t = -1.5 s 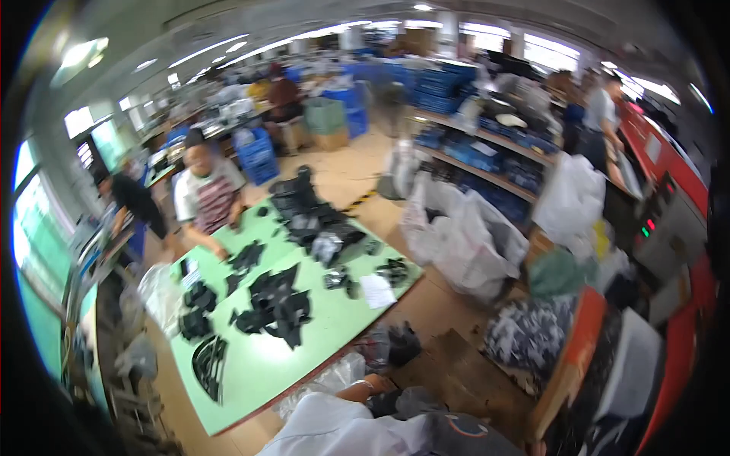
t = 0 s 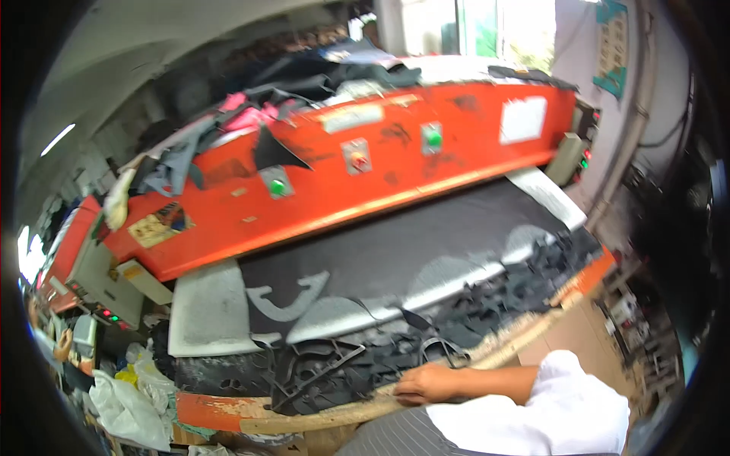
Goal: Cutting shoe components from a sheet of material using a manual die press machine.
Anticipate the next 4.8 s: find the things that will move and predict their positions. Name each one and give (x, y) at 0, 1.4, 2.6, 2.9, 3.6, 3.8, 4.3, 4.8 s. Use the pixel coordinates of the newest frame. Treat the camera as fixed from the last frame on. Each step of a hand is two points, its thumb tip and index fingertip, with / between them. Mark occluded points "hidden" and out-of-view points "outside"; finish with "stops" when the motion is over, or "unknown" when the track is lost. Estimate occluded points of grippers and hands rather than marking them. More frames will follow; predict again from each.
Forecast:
left hand: (323, 380)/(320, 380) outside outside outside outside outside outside outside
right hand: (401, 400)/(398, 393) (415, 398)/(411, 394) unknown

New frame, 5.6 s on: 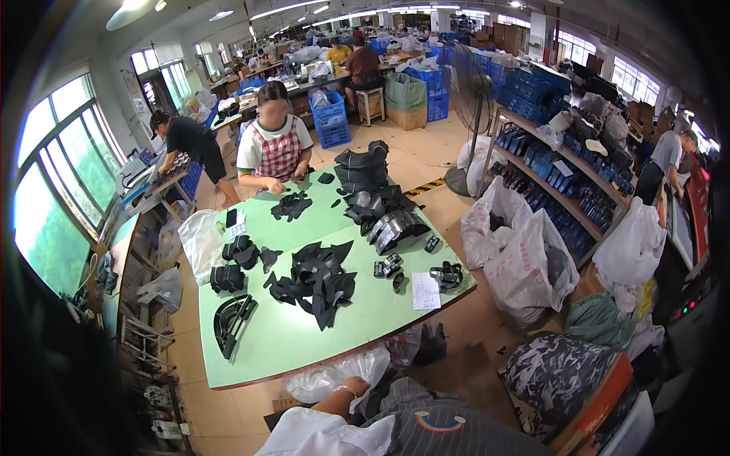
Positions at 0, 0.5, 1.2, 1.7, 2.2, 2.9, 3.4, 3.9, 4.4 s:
small oval metal cutting die: (400, 282) (400, 282) (400, 282) (400, 282) (400, 282) (400, 282) (392, 294) (464, 334) hidden
small rectangular metal cutting die: hidden hidden hidden hidden (451, 305) (422, 277) (422, 275) hidden hidden
left hand: (370, 387)/(365, 389) (364, 383)/(361, 387) (433, 356)/(431, 358) (514, 351)/(512, 358) (459, 303)/(451, 298) (424, 280)/(412, 271) (383, 305)/(373, 302) (459, 340)/(455, 330) outside
right hand: (586, 442)/(588, 449) (613, 428)/(613, 428) (512, 380)/(519, 362) (509, 372)/(513, 350) (530, 361)/(538, 345) (533, 411)/(541, 393) (526, 409)/(535, 397) (525, 439)/(536, 432) unknown

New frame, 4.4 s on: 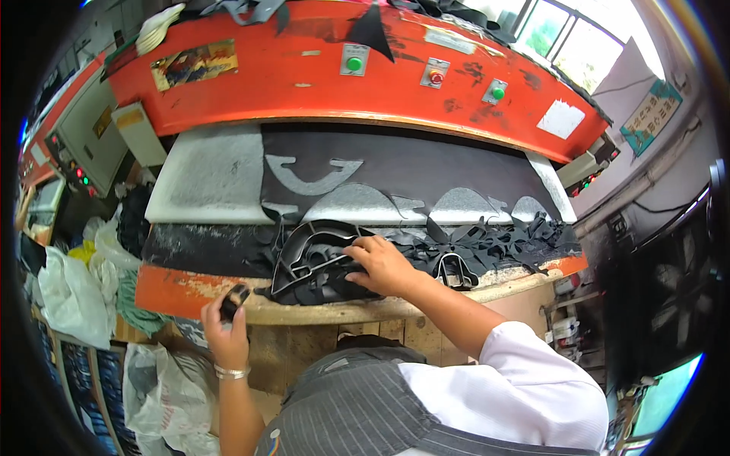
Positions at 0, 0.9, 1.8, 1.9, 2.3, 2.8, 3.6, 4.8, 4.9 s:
large arched metal cutting die: (319, 256) (330, 189) (348, 167) (350, 168) (348, 168) (348, 163) hidden (362, 234) (386, 254)
small oval metal cutting die: (234, 302) (247, 227) (249, 258) stops
sliding press table with wooden handle: (365, 239) (365, 239) (365, 239) (365, 239) (365, 239) (365, 239) (362, 246) (377, 287) (377, 287)
left hand: (237, 312)/(222, 298) (257, 228)/(248, 214) (288, 184)/(286, 177) (288, 184)/(286, 178) (286, 184)/(283, 179) (294, 163)/(291, 157) (338, 307)/(331, 307) (319, 261)/(316, 255) (350, 298)/(351, 296)
right hand: (349, 282)/(344, 256) (368, 216)/(374, 197) (388, 194)/(397, 170) (388, 195)/(397, 170) (387, 195)/(396, 171) (452, 161)/(465, 143) (378, 319)/(373, 291) (404, 342)/(390, 324) (429, 333)/(402, 314)

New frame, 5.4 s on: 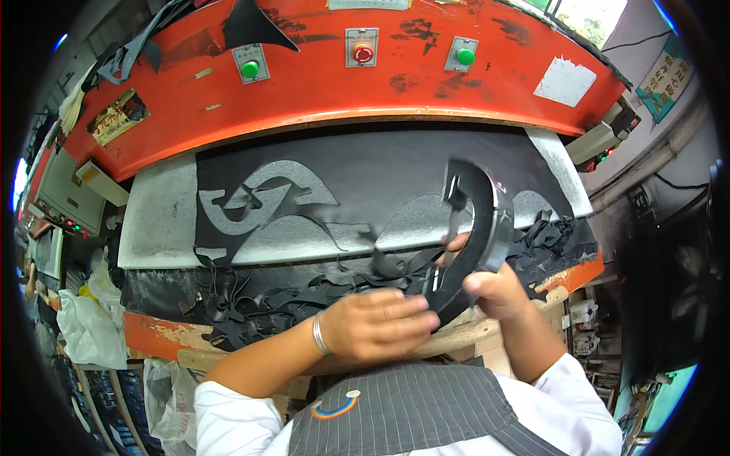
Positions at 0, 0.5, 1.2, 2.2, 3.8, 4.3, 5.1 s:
large arched metal cutting die: (470, 239) (377, 184) (388, 182) hidden (434, 215) (429, 233) (431, 239)
left hand: (402, 331)/(412, 328) (342, 215)/(342, 209) (348, 217)/(348, 211) (261, 147)/(253, 163) (371, 265)/(360, 237) (364, 256)/(361, 247) (357, 260)/(355, 250)
right hand: (461, 281)/(444, 241) (409, 219)/(392, 191) (416, 209)/(425, 185) (481, 90)/(495, 73) (470, 167)/(473, 166) (463, 209)/(464, 207) (497, 257)/(495, 228)

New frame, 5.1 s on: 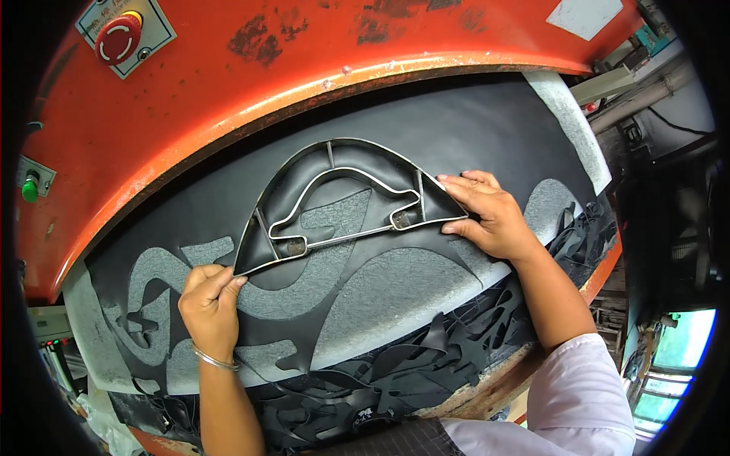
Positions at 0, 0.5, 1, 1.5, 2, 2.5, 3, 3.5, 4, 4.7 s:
large arched metal cutting die: (340, 205) (346, 197) hidden hidden hidden (316, 119) (474, 221) (492, 85) (444, 103) (450, 107)
sliding press table with wooden handle: (359, 348) (359, 348) (359, 348) (283, 296) (300, 257) (361, 236) stops
left hand: (240, 280)/(232, 268) (252, 269)/(243, 260) unknown
right hand: (445, 233)/(442, 186) (445, 226)/(443, 177) (532, 60)/(560, 49) (430, 386)/(440, 358) (434, 380)/(439, 361) (369, 379)/(363, 335) (557, 297)/(464, 176) (510, 165)/(497, 94) (471, 159)/(446, 108) (489, 143)/(500, 121)

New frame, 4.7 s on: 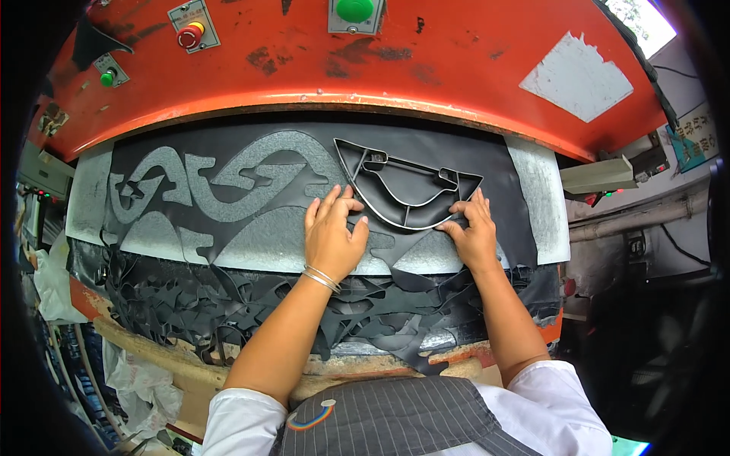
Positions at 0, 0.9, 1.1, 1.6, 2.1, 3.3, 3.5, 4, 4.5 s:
large arched metal cutting die: (407, 186) hidden hidden hidden (368, 190) (428, 186) stops
sliding press table with wooden handle: (319, 276) (319, 276) (293, 296) (319, 281) (381, 267) stops
left hand: (364, 221)/(356, 209) (56, 153)/(64, 171) (201, 321)/(200, 330) (307, 376)/(292, 376) (347, 248)/(346, 223) (345, 197)/(345, 186) (344, 195)/(344, 186) (338, 199)/(341, 188) (340, 199)/(342, 189)
right hand: (438, 226)/(455, 209) (290, 89)/(325, 69) (354, 367)/(356, 333) (388, 375)/(382, 363) (326, 194)/(325, 197) (460, 176)/(462, 179) (462, 175)/(465, 177) (472, 231)/(479, 189) (473, 231)/(481, 190)

